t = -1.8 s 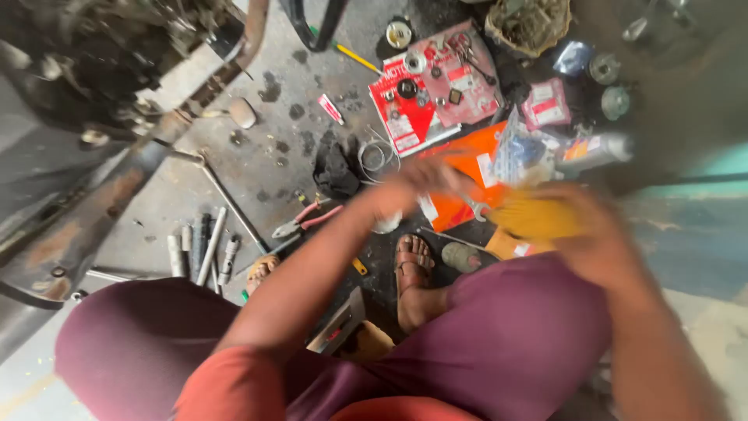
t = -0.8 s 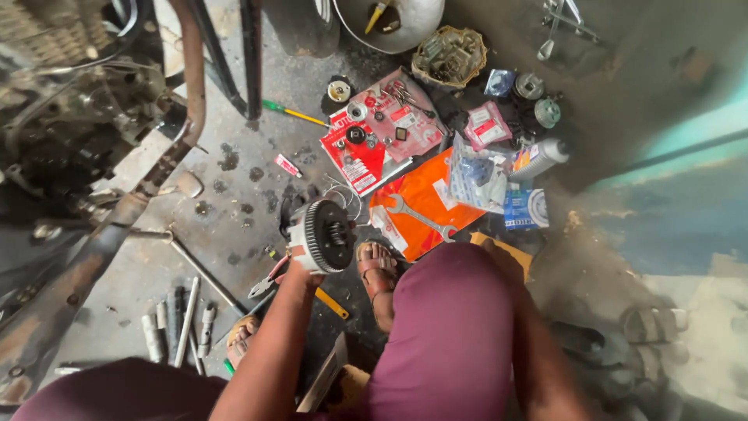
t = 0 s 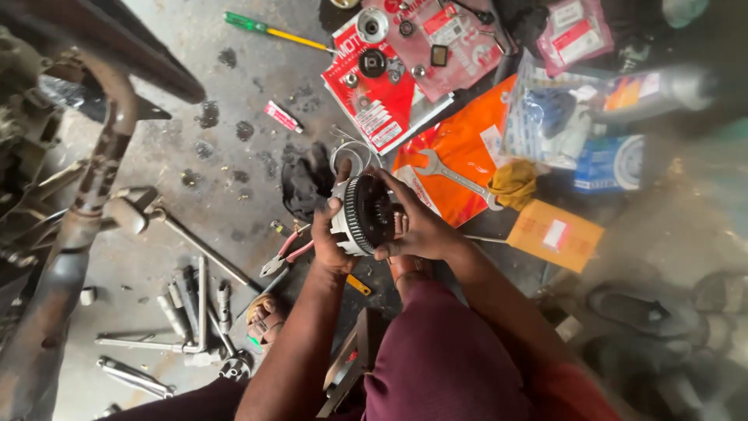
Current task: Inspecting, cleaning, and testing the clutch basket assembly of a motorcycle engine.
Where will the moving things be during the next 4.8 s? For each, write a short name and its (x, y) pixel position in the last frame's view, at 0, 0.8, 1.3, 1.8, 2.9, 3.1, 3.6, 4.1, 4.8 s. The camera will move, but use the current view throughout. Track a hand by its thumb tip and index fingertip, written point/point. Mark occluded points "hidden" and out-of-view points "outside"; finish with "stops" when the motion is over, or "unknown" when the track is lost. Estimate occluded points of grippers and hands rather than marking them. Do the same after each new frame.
round metal clutch basket with gear ring: (363, 215) (290, 238) (359, 129) outside outside outside outside outside outside
grimy plastic squeeze bottle: (477, 257) (477, 257) (547, 170) outside outside outside outside outside outside
left hand: (334, 202)/(350, 162) (267, 235)/(264, 225) (354, 116)/(331, 102) outside outside outside outside outside outside
right hand: (378, 258)/(381, 170) (491, 216)/(487, 238) (548, 150)/(524, 142) outside outside outside outside outside outside

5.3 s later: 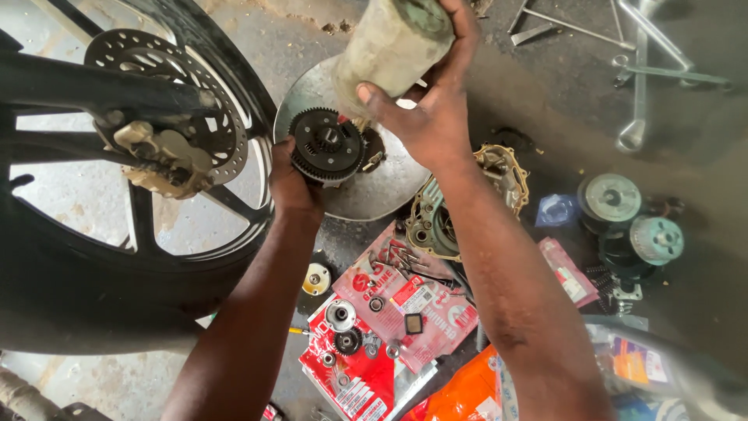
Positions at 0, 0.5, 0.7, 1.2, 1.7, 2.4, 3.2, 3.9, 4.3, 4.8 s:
round metal clutch basket with gear ring: (326, 147) (340, 161) (349, 173) (370, 163) (382, 161) (368, 167) (386, 163) (374, 152) (381, 152) (386, 153)
grimy plastic squeeze bottle: (392, 51) (361, 79) (377, 86) (387, 72) (390, 72) (400, 66) (417, 78) (418, 63) (422, 60) (448, 57)
left hand: (285, 141)/(299, 134) (302, 153)/(311, 148) (310, 174)/(325, 169) (333, 178)/(344, 164) (361, 176)/(354, 178) (327, 175)/(346, 153) (370, 197)/(375, 193) (373, 188)/(379, 177) (390, 194)/(379, 158) (379, 191)/(384, 185)
right hand: (365, 94)/(446, 11) (343, 123)/(400, 39) (358, 129)/(416, 48) (368, 120)/(427, 23) (376, 122)/(428, 24) (379, 118)/(448, 14) (396, 125)/(461, 34) (389, 104)/(464, 27) (395, 102)/(467, 28) (414, 99)/(508, 18)

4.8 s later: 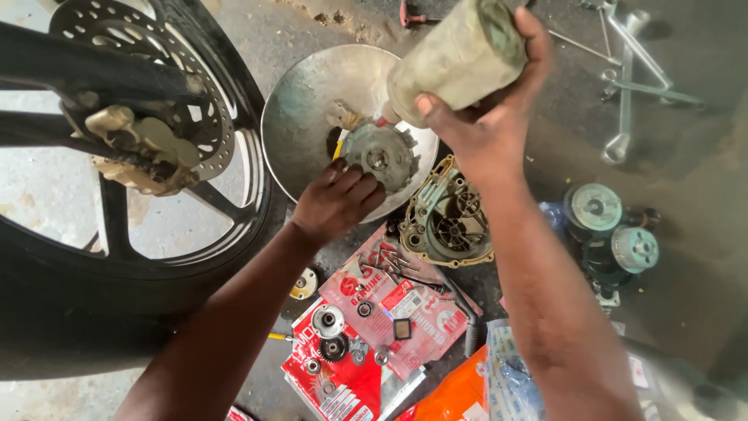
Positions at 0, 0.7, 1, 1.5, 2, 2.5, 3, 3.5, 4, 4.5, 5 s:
round metal clutch basket with gear ring: (379, 157) (365, 144) (379, 159) (371, 142) (348, 145) (346, 146) (350, 144) (347, 145) (344, 148) (319, 139) (316, 146)
grimy plastic squeeze bottle: (456, 63) (431, 68) (438, 58) (433, 58) (420, 64) (399, 68) (396, 62) (397, 53) (367, 66) (355, 75) (365, 82)
left hand: (370, 196)/(375, 190) (357, 186)/(361, 177) (385, 198)/(366, 176) (358, 183)/(367, 168) (348, 167)/(324, 148) (352, 169)/(331, 155) (356, 177)/(332, 155) (342, 171)/(322, 153) (341, 168)/(321, 155) (308, 130)/(315, 149) (292, 141)/(309, 150)
right hand: (418, 103)/(522, 28) (401, 121)/(477, 26) (392, 110)/(493, 18) (398, 114)/(488, 11) (384, 113)/(476, 25) (371, 114)/(456, 30) (368, 104)/(448, 23) (371, 93)/(454, 17) (344, 105)/(413, 25) (338, 120)/(397, 30) (346, 126)/(393, 34)

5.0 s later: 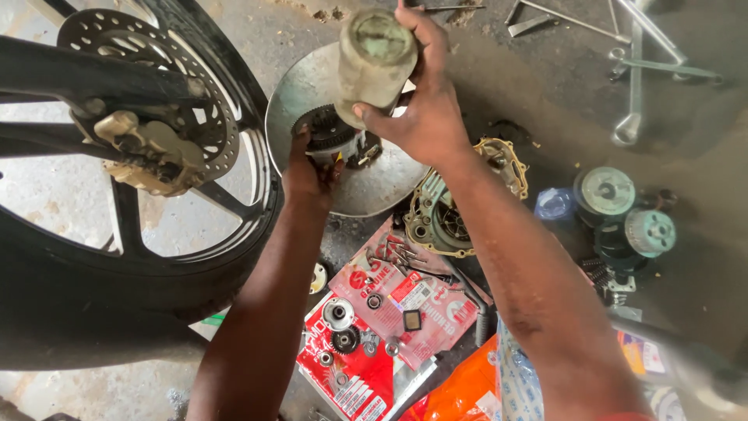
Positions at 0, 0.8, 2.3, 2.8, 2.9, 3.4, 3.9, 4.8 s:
round metal clutch basket with gear ring: (327, 133) (355, 140) hidden hidden hidden (428, 289) outside outside
grimy plastic squeeze bottle: (375, 66) (402, 28) outside outside hidden hidden hidden hidden
left hand: (303, 129)/(320, 138) (336, 160)/(322, 146) unknown
right hand: (357, 111)/(404, 14) (373, 66)/outside outside outside outside (637, 383)/(640, 377) outside outside

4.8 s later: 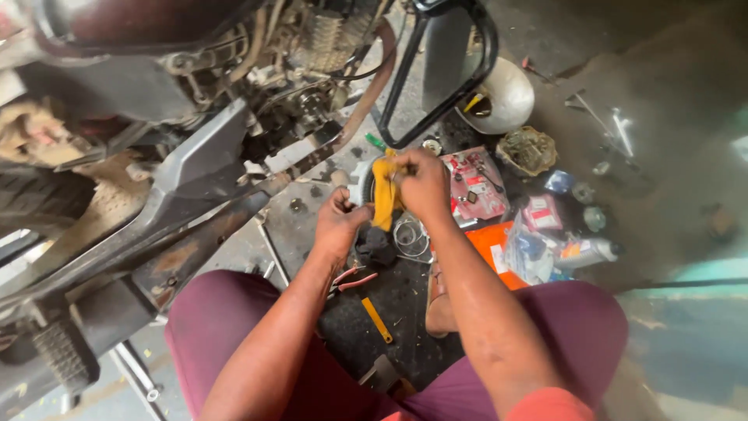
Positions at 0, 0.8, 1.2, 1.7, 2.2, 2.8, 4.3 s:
round metal clutch basket with gear ring: (367, 185) (373, 188) (369, 181) (356, 195) (372, 212) (385, 233) (381, 204)
yellow cloth rag: (386, 187) (427, 177) (418, 210) (409, 214) (419, 211) (435, 215) (467, 162)
left hand: (372, 209)/(366, 200) (367, 206)/(358, 196) (370, 212)/(363, 201) (353, 220)/(349, 210) (356, 225)/(346, 223) (375, 255)/(372, 242) (396, 254)/(381, 236)
right hand: (392, 185)/(385, 171) (418, 192)/(410, 169) (417, 203)/(408, 177) (406, 197)/(402, 180) (419, 187)/(413, 173) (434, 272)/(413, 261) (406, 248)/(400, 231)

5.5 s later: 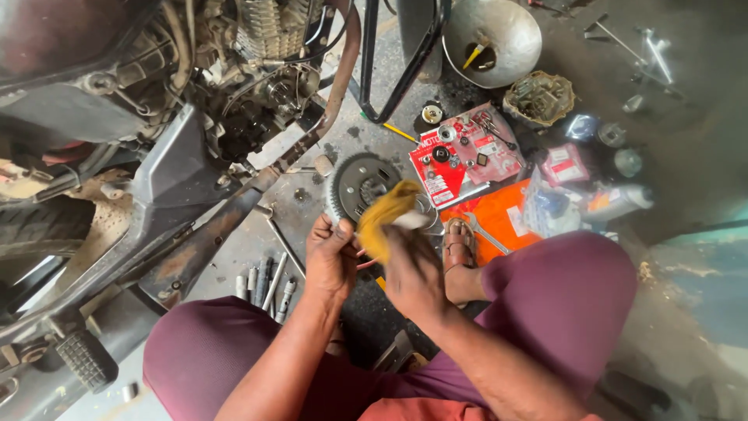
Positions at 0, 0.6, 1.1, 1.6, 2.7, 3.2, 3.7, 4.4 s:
round metal clutch basket with gear ring: (363, 192) (366, 196) (377, 190) (388, 204) (339, 231) (334, 222) (346, 228) (358, 245)
yellow cloth rag: (388, 218) (410, 230) (417, 222) (426, 220) (345, 218) (460, 200) (388, 201) (378, 199)
left hand: (343, 221)/(344, 217) (334, 216)/(335, 210) (324, 202)/(378, 194) (336, 204)/(367, 211) (291, 210)/(338, 185) (273, 209)/(319, 179) (293, 209)/(338, 181) (343, 225)/(360, 197)
right hand: (389, 244)/(390, 220) (433, 203)/(413, 193) (421, 207)/(413, 175) (411, 219)/(417, 194) (350, 239)/(342, 213) (491, 156)/(469, 155) (434, 209)/(431, 200) (369, 254)/(367, 225)

